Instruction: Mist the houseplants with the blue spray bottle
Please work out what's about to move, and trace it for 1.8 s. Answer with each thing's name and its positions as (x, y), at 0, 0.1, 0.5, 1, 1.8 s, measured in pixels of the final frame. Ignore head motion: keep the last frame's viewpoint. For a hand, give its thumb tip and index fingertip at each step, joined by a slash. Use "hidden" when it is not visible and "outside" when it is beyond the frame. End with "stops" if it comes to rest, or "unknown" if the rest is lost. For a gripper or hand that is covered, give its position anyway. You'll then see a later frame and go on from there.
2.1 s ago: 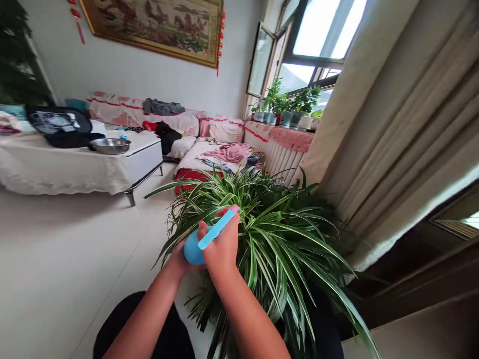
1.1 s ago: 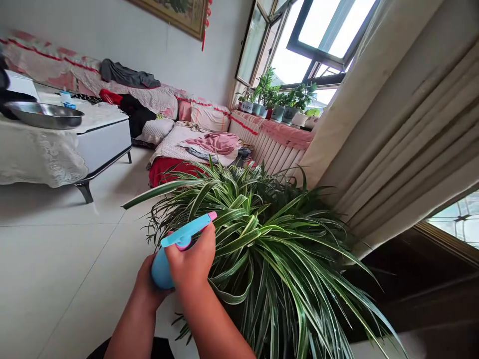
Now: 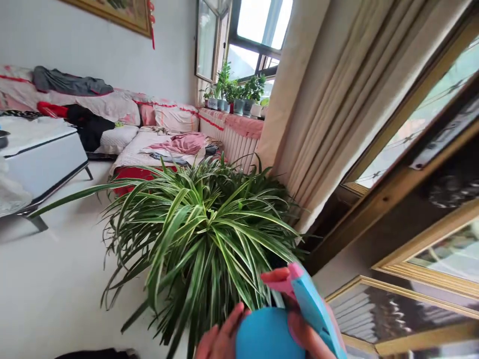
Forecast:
blue spray bottle with pink nozzle: (275, 327) (299, 340) (326, 309) (320, 307) (335, 347)
right hand: (293, 304)/(284, 266) (309, 307)/(295, 276) (337, 280)/(325, 256) (321, 266)/(311, 260) (332, 301)/(323, 277)

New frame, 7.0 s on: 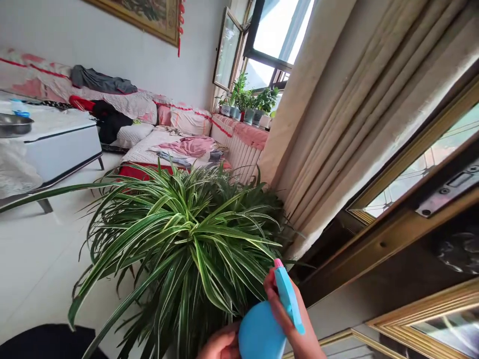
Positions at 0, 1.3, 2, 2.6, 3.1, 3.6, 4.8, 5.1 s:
blue spray bottle with pink nozzle: (266, 325) (253, 261) (253, 300) outside outside outside outside outside
right hand: (265, 284)/(263, 280) (264, 232)/(266, 232) (255, 264)/(257, 262) (238, 340)/(239, 338) outside outside outside outside

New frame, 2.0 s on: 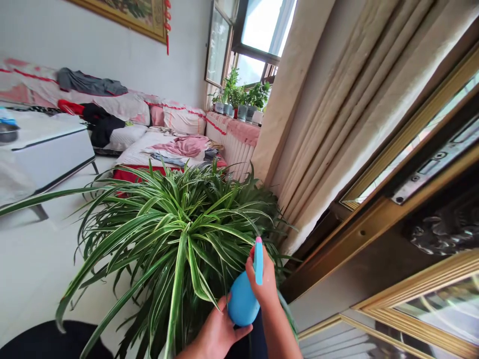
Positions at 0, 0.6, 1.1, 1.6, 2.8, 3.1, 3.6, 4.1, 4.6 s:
blue spray bottle with pink nozzle: (245, 293) outside outside outside outside outside outside (138, 321) (84, 307)
left hand: (231, 291)/(240, 291) (213, 358)/outside unknown
right hand: (246, 259)/(248, 257) (229, 331)/(230, 330) outside outside outside outside (184, 352)/(163, 339) (185, 326)/(168, 307) (190, 351)/(169, 337)

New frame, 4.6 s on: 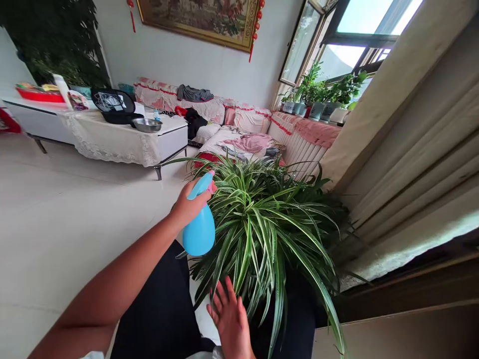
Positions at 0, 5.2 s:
blue spray bottle with pink nozzle: (199, 223) (220, 135)
left hand: (211, 192)/(216, 180) (220, 143)/(214, 139)
right hand: (243, 295)/(227, 278) (226, 132)/(224, 140)

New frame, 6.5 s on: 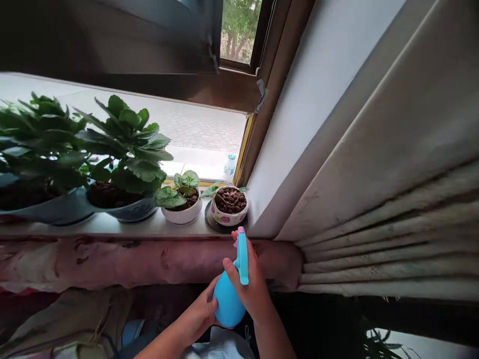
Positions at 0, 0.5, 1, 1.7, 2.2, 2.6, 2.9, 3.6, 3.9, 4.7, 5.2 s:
blue spray bottle with pink nozzle: (231, 291) (229, 273) (229, 274) (232, 260) (232, 254) (221, 251) (218, 250) (177, 254) (178, 262) (192, 260) (194, 264)
left hand: (215, 299)/(229, 275) (217, 277)/(227, 269) (220, 281)/(227, 270) (222, 265)/(228, 255) (221, 259)/(227, 249) (212, 258)/(220, 248) (210, 258)/(216, 246) (169, 261)/(182, 249) (169, 265)/(184, 256) (182, 262)/(199, 259) (184, 264)/(200, 260)
right hand: (226, 259)/(232, 238) (228, 230)/(228, 231) (226, 231)/(226, 232) (237, 227)/(235, 220) (238, 225)/(235, 215) (217, 219)/(215, 217) (213, 220)/(208, 213) (159, 235)/(167, 219) (164, 230)/(172, 213) (179, 226)/(179, 227) (180, 228)/(180, 227)

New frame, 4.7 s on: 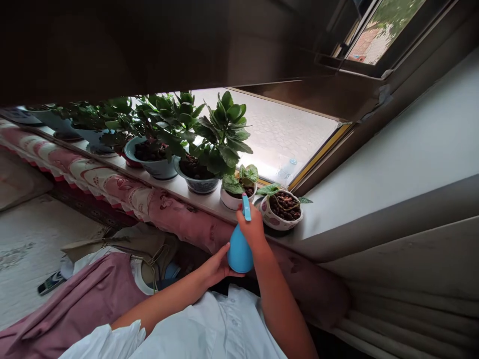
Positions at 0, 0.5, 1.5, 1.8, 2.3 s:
left hand: (231, 241)/(243, 245) (231, 244)/(244, 247) (228, 235)/(244, 243) (236, 232)/(249, 240) (236, 234)/(250, 241)
right hand: (239, 211)/(238, 211) (240, 213)/(239, 212) (241, 210)/(240, 208) (249, 207)/(248, 206) (246, 210)/(245, 209)

